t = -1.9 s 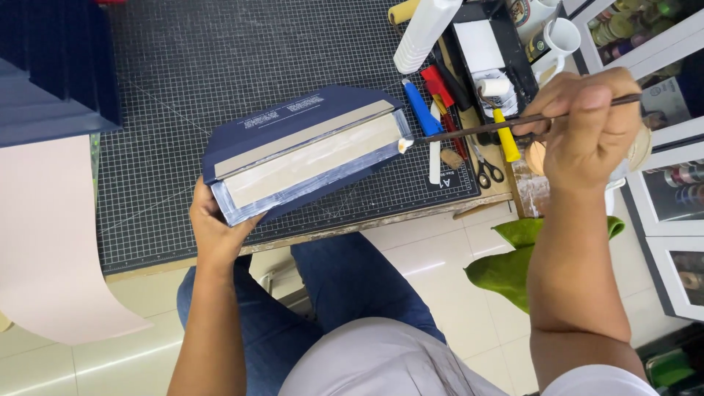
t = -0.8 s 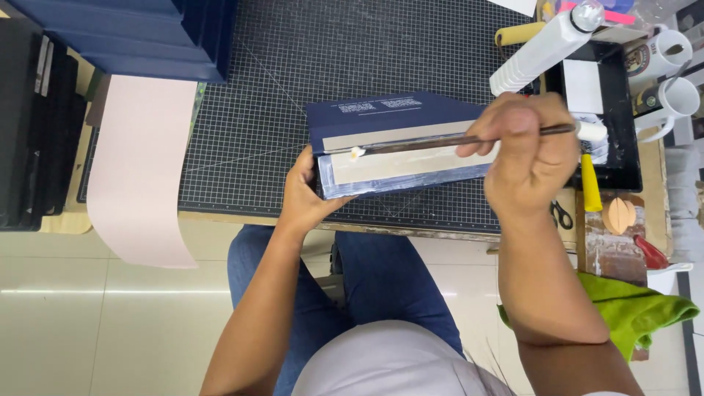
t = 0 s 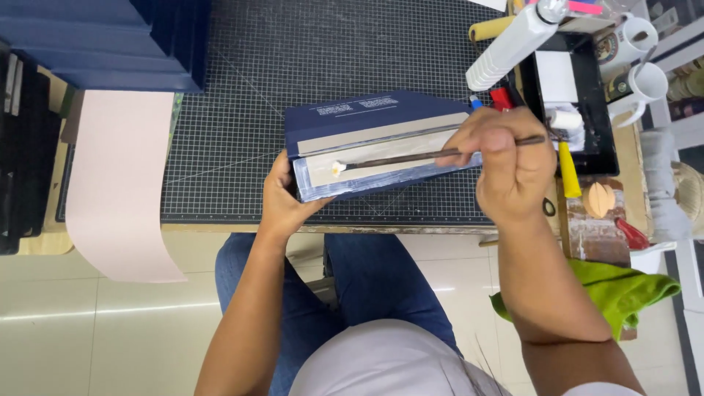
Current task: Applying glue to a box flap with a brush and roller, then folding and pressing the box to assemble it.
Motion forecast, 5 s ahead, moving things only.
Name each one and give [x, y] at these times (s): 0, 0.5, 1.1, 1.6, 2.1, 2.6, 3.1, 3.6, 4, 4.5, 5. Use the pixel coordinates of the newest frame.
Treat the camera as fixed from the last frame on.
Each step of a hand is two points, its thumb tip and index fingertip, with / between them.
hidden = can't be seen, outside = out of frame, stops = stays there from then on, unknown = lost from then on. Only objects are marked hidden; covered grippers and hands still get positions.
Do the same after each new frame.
navy box with QR-code flap: [380, 145] [385, 150] [372, 151] [355, 151] [366, 151] [370, 152] [364, 152] [374, 151] stops
long thin glue brush: [438, 154] [507, 146] [400, 175] [367, 176] [378, 200] [396, 211] [393, 174] [398, 210] [387, 220] [441, 184] [434, 182]
right hand: [505, 134]/[471, 147] [594, 124]/[562, 135] [409, 195]/[408, 179] [324, 195]/[343, 195] [326, 220]/[350, 224] [347, 228]/[361, 229] [362, 181]/[376, 194] [359, 228]/[369, 223] [346, 242]/[362, 234] [462, 196]/[447, 189] [476, 178]/[443, 184]

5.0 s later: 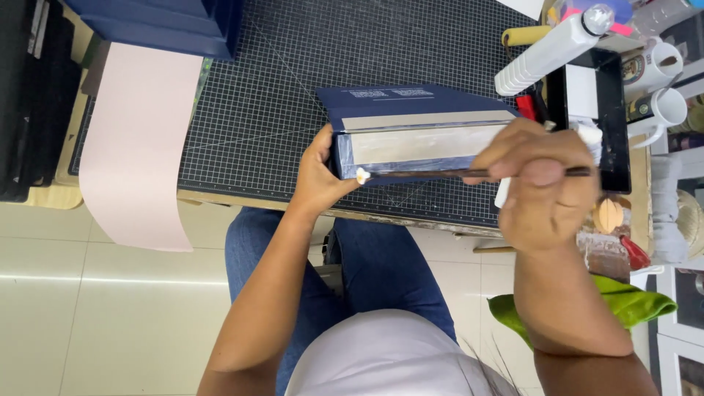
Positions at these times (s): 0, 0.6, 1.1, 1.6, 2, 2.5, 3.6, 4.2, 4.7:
navy box with QR-code flap: [418, 134] [428, 133] [421, 138] [418, 136] [407, 139] [394, 136] [401, 132] stops
long thin glue brush: [473, 173] [548, 160] [624, 150] [703, 159] outside [649, 191] [637, 180] stops
green cloth: [625, 303] [625, 303] [625, 303] [625, 303] [625, 303] [625, 303] [601, 307] [624, 311] [667, 220]
left hand: [375, 172]/[356, 120] [374, 172]/[355, 123] [368, 175]/[346, 119] [365, 175]/[340, 122] [357, 178]/[332, 124] [347, 173]/[327, 118] [352, 166]/[331, 116] [356, 170]/[333, 118] [354, 175]/[327, 118]
right hand: [549, 162]/[505, 169] [625, 138]/[582, 151] outside/[661, 137] outside outside outside/[687, 203] [631, 301]/[640, 322] [669, 300]/[676, 333] [613, 176]/[618, 185]

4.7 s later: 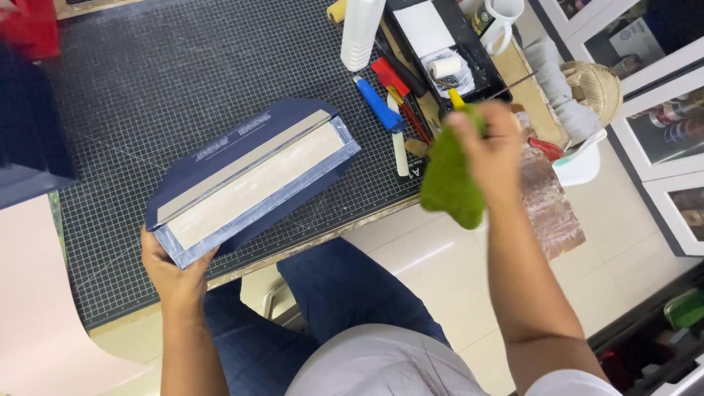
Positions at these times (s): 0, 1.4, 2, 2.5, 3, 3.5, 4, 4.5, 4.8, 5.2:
navy box with QR-code flap: [253, 178] [251, 179] [255, 172] [253, 169] [255, 166] [248, 157] [240, 150] [221, 161] [200, 158] [205, 160]
green cloth: [453, 171] [388, 208] [385, 186] [409, 180] [359, 197] [336, 215] [280, 264] [260, 302] [259, 323] [314, 286]
left hand: [222, 240]/[163, 205] [225, 230]/[170, 210] [239, 226]/[189, 219] [247, 224]/[198, 226] [256, 224]/[193, 213] [255, 222]/[202, 204] [257, 217]/[210, 200] [264, 216]/[212, 215] [269, 204]/[218, 214] [281, 213]/[216, 198]
right hand: [456, 113]/[466, 118] [383, 170]/[374, 170] [408, 158]/[404, 159] [424, 124]/[424, 135] [354, 112]/[361, 110] [321, 143]/[327, 139] [262, 232]/[263, 227] [275, 280]/[267, 279] [301, 279]/[291, 272] [336, 253]/[329, 235]

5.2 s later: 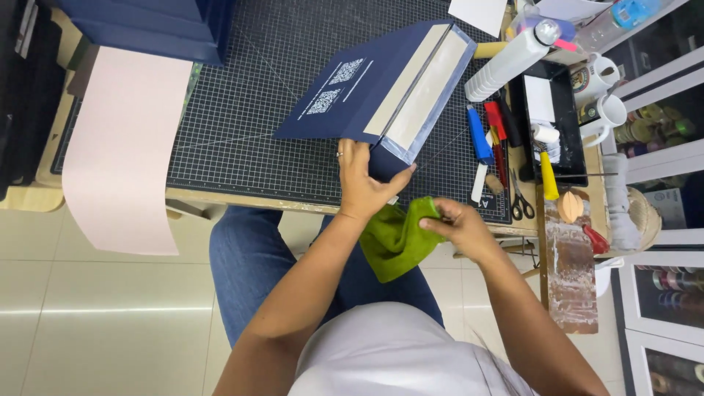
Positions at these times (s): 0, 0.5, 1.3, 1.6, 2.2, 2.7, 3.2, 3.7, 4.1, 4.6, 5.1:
navy box with QR-code flap: [385, 93] [392, 85] [392, 86] [387, 84] [392, 78] [420, 125] [419, 145] [421, 161] [455, 153] [383, 159] [367, 152]
green cloth: [400, 239] [396, 218] [395, 213] [402, 218] [501, 250] [567, 271] [561, 277] stops
left hand: [408, 166]/[375, 127] [403, 165]/[393, 131] [397, 164]/[392, 134] [406, 166]/[390, 129] [415, 152]/[387, 136] [393, 137]/[367, 111] [366, 147]/[351, 135] [382, 192]/[356, 160] [281, 214]/[310, 191] [266, 261]/[286, 255] [358, 250]/[361, 239]
right hand: [421, 224]/[420, 208] [400, 175]/[407, 168] [406, 155]/[415, 153] [428, 163]/[436, 162] unknown

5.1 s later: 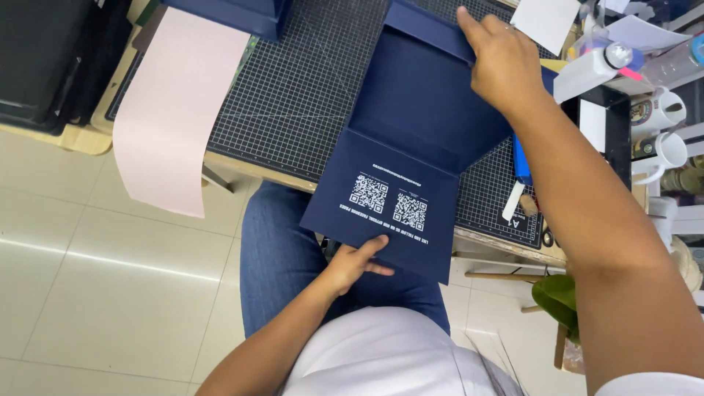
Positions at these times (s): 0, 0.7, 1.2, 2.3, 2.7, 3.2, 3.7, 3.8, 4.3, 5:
navy box with QR-code flap: [412, 141] [402, 130] [402, 130] [417, 127] [402, 123] [395, 129] [398, 132] [403, 131] [420, 137] [423, 129]
left hand: [385, 238]/[388, 229] [411, 229]/[419, 234] [408, 233]/[422, 243] [400, 149]/[395, 138] [386, 154]/[386, 139] [390, 157]/[396, 138] [396, 153]/[399, 138] [400, 149]/[399, 136] [398, 138]/[388, 124] [396, 139]/[390, 118]
right hand: [483, 57]/[462, 6] [484, 80]/[455, 27] [489, 78]/[459, 23] [459, 62]/[459, 27] [426, 160]/[433, 136] [420, 162]/[432, 141] [417, 159]/[423, 142] [417, 160]/[423, 142] [415, 162]/[425, 141] [411, 139]/[431, 133]

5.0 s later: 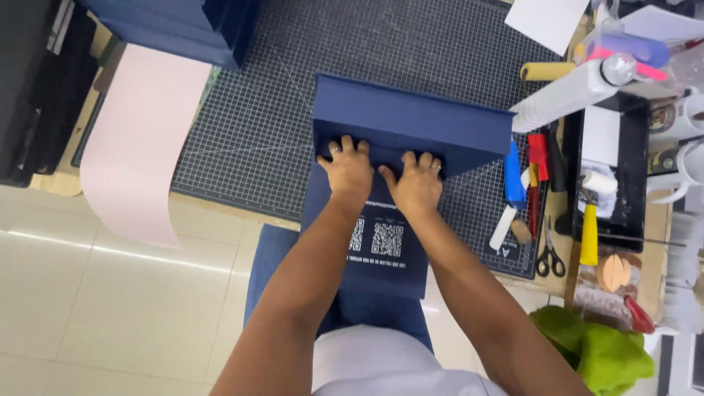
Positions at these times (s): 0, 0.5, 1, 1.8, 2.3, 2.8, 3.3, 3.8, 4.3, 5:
navy box with QR-code flap: [396, 154] [400, 147] [399, 141] [398, 139] [394, 141] [399, 145] [399, 144] [398, 143] [392, 147] [391, 146]
left hand: [368, 165]/[361, 142] [368, 164]/[362, 143] [357, 156]/[362, 141] [354, 174]/[358, 155] [346, 188]/[354, 160] [347, 175]/[355, 159] [346, 166]/[346, 156] [344, 156]/[342, 152] [345, 159]/[341, 156] [343, 163]/[342, 161]

